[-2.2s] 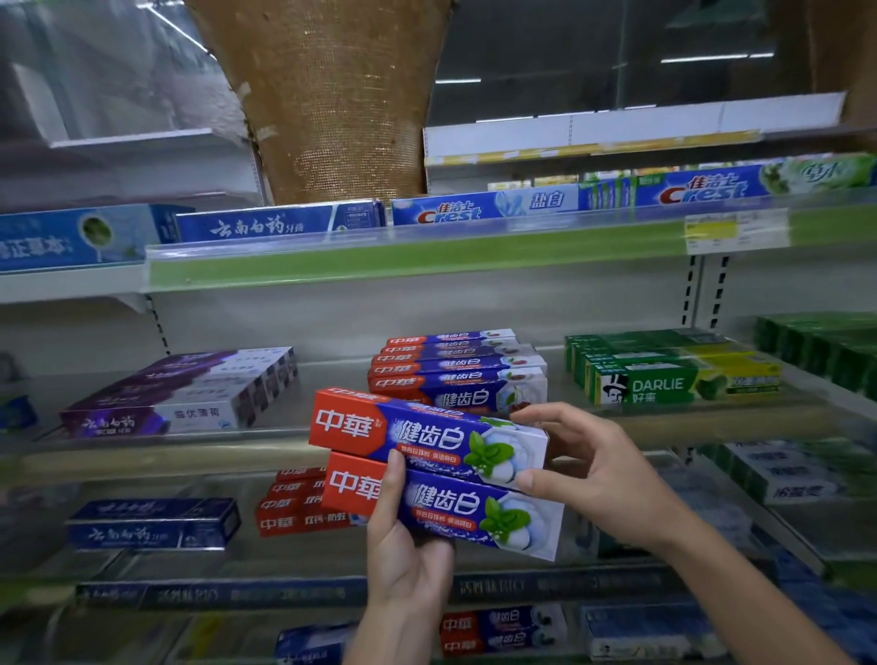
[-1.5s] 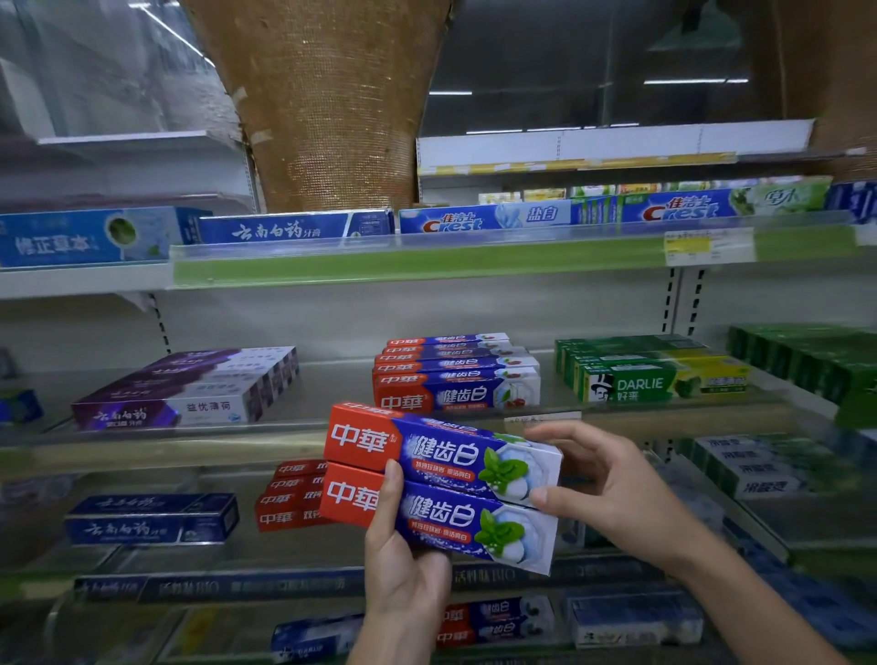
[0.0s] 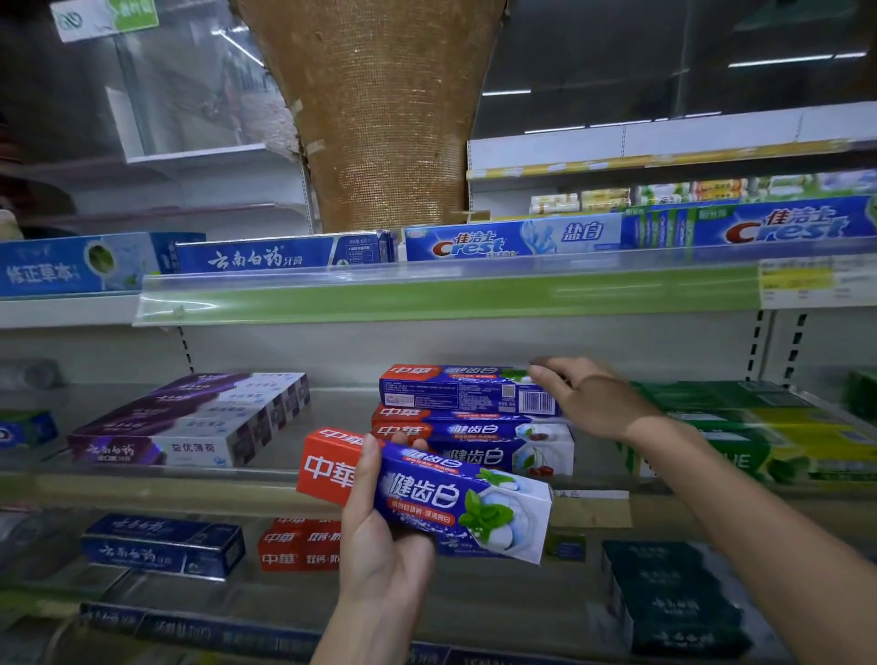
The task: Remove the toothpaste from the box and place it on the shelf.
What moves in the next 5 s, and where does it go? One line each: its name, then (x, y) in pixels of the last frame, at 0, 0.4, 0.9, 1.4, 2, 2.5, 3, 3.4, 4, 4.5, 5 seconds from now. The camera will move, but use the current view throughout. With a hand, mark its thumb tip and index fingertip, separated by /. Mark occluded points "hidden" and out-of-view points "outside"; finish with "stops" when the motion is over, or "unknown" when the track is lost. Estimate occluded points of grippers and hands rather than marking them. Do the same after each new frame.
red and blue Zhonghua mint toothpaste box: (469, 391) (469, 389) (460, 390) (470, 388) (490, 343) (458, 345) (455, 395) (461, 373) stops
red and blue Zhonghua mint toothpaste box: (425, 495) (428, 475) (417, 490) (415, 487) (403, 485) (405, 475) (402, 454) (418, 424) (463, 412) stops
left hand: (380, 440)/(409, 429) (389, 420)/(408, 407) (373, 436)/(395, 426) (372, 429)/(393, 423) (357, 431)/(376, 425) (359, 417)/(383, 415) (364, 404)/(376, 396) (382, 380)/(392, 380) (379, 352)/(353, 342) (388, 355)/(418, 389) (378, 359)/(407, 395)
right hand: (529, 363)/(522, 366) (531, 365)/(525, 357) (519, 383)/(521, 356) (533, 393)/(539, 369) (541, 344)/(546, 324) (505, 342)/(515, 343) (519, 393)/(528, 379) (497, 411)/(498, 370) (536, 356)/(554, 327) (541, 338)/(525, 363) (553, 344)/(539, 371)

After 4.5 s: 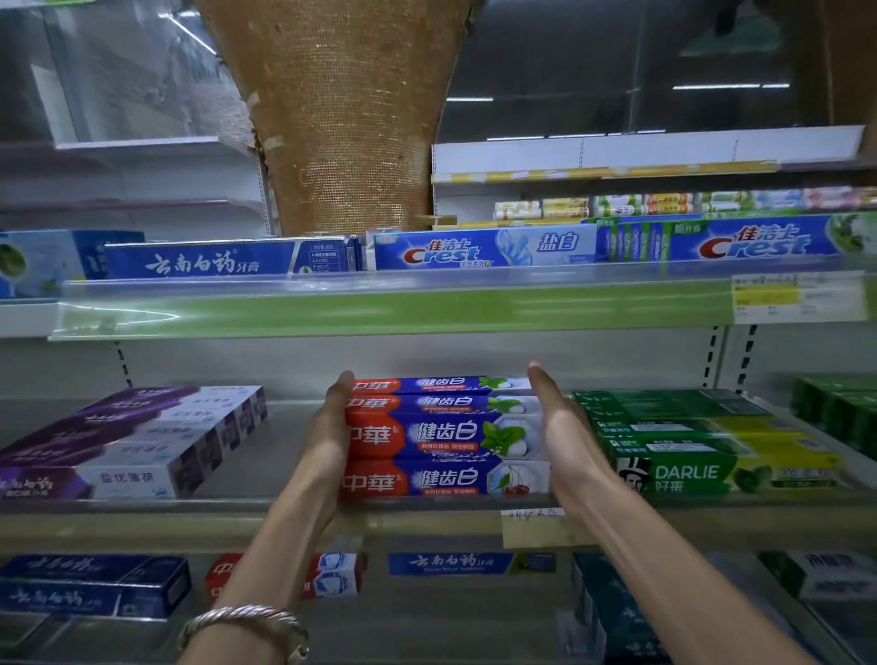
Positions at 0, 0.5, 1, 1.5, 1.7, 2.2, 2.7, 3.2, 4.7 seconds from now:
left hand: (355, 368)/(387, 405) (345, 373)/(376, 411) (328, 374)/(368, 405) (309, 418)/(343, 371) (278, 427)/(277, 386) (342, 363)/(359, 389) (332, 365)/(362, 403) (331, 376)/(360, 407) unknown
right hand: (519, 352)/(499, 375) (529, 356)/(512, 382) (555, 369)/(527, 381) (491, 399)/(480, 357) (480, 407)/(483, 374) (535, 369)/(521, 386) (568, 357)/(524, 377) (557, 361)/(524, 417) unknown

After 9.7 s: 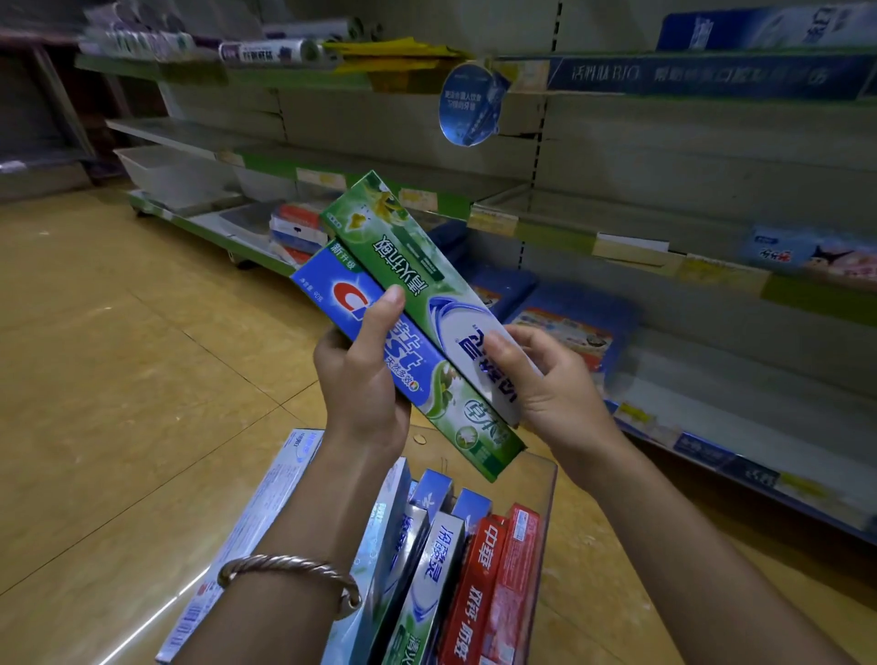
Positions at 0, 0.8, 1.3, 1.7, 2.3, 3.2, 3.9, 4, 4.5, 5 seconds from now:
blue and green Crest toothpaste box: (408, 362) (346, 354) (317, 362) (336, 359) (432, 338) hidden hidden hidden hidden hidden
green and white Lengsuanling toothpaste box: (428, 295) (374, 287) (351, 297) (361, 297) (433, 290) hidden hidden hidden hidden hidden
green and white Lengsuanling toothpaste box: (426, 592) (426, 592) (408, 589) (469, 426) (564, 77) hidden hidden hidden hidden hidden
left hand: (399, 293)/(398, 287) (343, 290)/(335, 282) (320, 296)/(310, 292) (328, 294)/(323, 292) (384, 280)/(396, 276) unknown
right hand: (490, 337)/(478, 331) (417, 519)/(441, 499) (435, 519)/(448, 514) (549, 387)/(551, 370) (614, 265)/(632, 235) unknown

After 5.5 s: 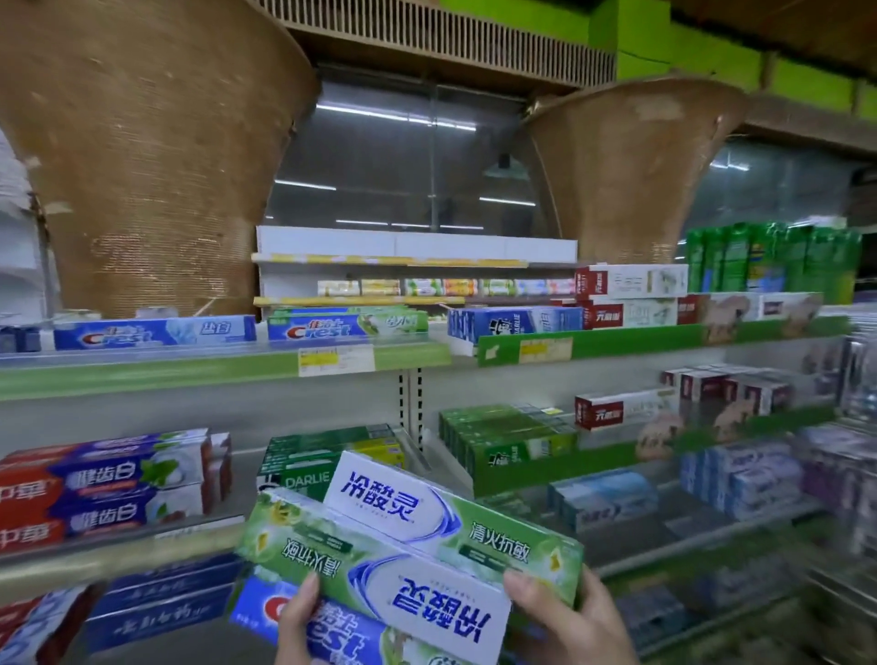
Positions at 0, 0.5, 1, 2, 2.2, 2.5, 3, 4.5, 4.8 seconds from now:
blue and green Crest toothpaste box: (349, 636) outside (244, 536) (489, 503) (446, 531) (436, 550) (505, 545) (543, 600) (535, 593)
green and white Lengsuanling toothpaste box: (375, 576) (313, 586) (237, 468) (496, 441) (444, 467) (430, 498) (484, 510) (576, 573) (549, 553)
green and white Lengsuanling toothpaste box: (455, 525) (362, 522) (287, 414) (608, 416) (589, 527) (534, 555) (522, 549) hidden hidden
left hand: (341, 573)/(353, 559) (260, 561)/(292, 525) (187, 455)/(220, 430) (447, 426)/(467, 420) (402, 460)/(413, 446) (401, 493)/(400, 468) (486, 501)/(447, 483) (553, 556)/(534, 558) (507, 544)/(501, 538)
right hand: (508, 642)/(492, 552) (397, 595)/(404, 543) (329, 493)/(346, 448) (689, 449)/(654, 439) (651, 537)/(618, 522) (564, 556)/(562, 546) (539, 560)/(539, 531) (525, 527)/(528, 505) (528, 536)/(508, 506)

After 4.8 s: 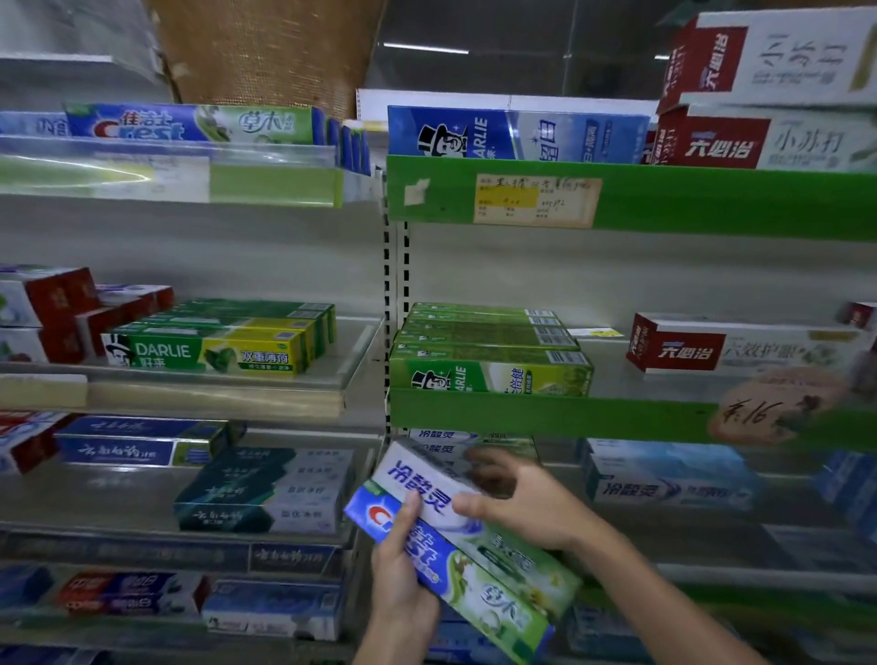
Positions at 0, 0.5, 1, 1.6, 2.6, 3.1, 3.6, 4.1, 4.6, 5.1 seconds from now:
blue and green Crest toothpaste box: (447, 573) (394, 552) (395, 525) (425, 474) (375, 339) (446, 308) (283, 326) (143, 357) (53, 30) (200, 38)
green and white Lengsuanling toothpaste box: (477, 532) (468, 489) (468, 504) (469, 530) (469, 530) hidden hidden hidden hidden hidden
left hand: (426, 497)/(436, 485) (364, 491)/(365, 505) (371, 469)/(369, 483) (344, 418)/(370, 418) (234, 358)/(245, 340) (309, 336)/(330, 327) (242, 340)/(170, 303) (53, 315)/outside outside (105, 17)/outside
right hand: (446, 500)/(456, 447) (505, 510)/(495, 463) (504, 516)/(509, 496) (489, 508)/(482, 449) (454, 367)/(479, 300) (546, 330)/(586, 249) (362, 299)/(411, 238) (222, 367)/(307, 278) (131, 53)/outside (255, 26)/outside

